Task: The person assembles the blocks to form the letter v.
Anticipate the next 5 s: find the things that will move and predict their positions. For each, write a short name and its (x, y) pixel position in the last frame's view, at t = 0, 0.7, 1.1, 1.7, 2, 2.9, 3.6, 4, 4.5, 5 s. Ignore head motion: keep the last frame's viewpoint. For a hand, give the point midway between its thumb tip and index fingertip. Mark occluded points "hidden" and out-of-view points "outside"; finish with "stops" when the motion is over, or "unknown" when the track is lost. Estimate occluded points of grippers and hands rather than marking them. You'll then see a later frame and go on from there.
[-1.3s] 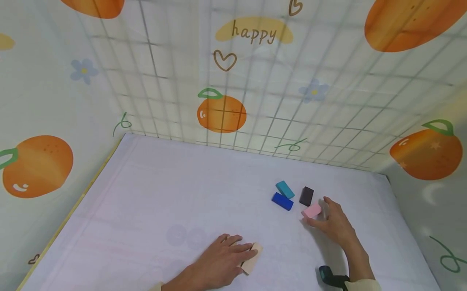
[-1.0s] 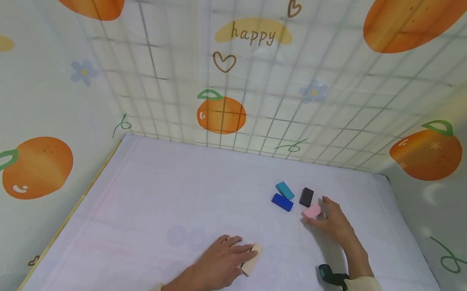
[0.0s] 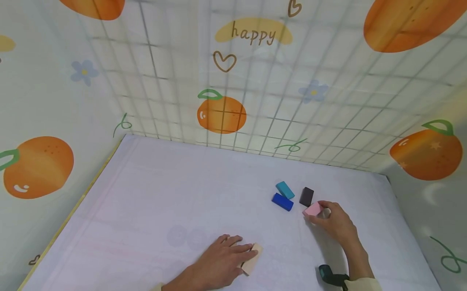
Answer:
pink block: (312, 210) (312, 210) (309, 210) (295, 214) (285, 220) (272, 227) (266, 234) stops
right hand: (325, 207) (324, 207) (321, 207) (307, 212) (297, 218) (285, 225) (280, 231) stops

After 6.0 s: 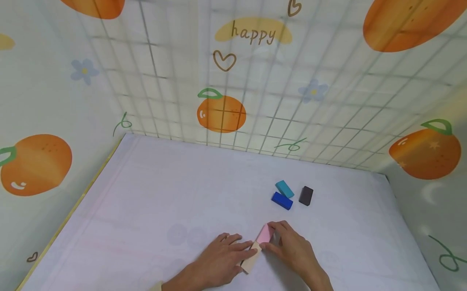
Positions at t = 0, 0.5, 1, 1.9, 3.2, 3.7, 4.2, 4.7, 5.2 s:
right hand: (278, 231) (278, 231) (278, 231) (278, 232) (291, 226) (302, 222) (308, 216) (312, 213) (316, 207)

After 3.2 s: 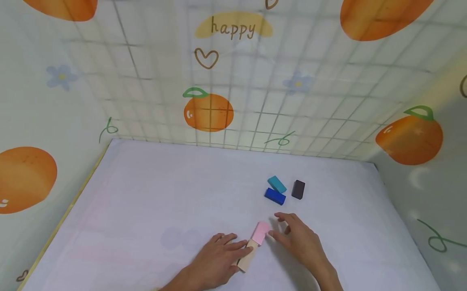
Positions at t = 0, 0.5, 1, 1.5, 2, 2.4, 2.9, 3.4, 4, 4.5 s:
right hand: (285, 221) (295, 216) (300, 209) (305, 206) (308, 200) (312, 197) (313, 195) (314, 192) (312, 189) (311, 188)

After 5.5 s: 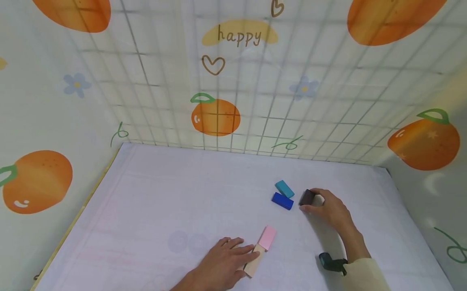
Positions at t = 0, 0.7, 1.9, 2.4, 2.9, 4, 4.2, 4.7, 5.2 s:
dark brown block: (307, 198) (303, 206) (288, 219) (281, 218) (278, 219) stops
right hand: (318, 197) (315, 204) (299, 217) (293, 217) (289, 217) (288, 215) (288, 215) (288, 215) (285, 211)

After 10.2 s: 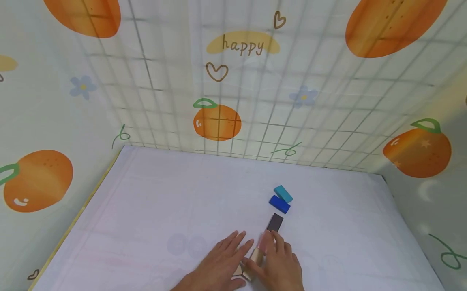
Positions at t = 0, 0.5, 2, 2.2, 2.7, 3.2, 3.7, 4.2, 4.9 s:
left hand: (264, 256) (259, 249) (251, 239) (252, 238) (252, 231) (252, 222) (259, 208) (263, 202) (270, 196)

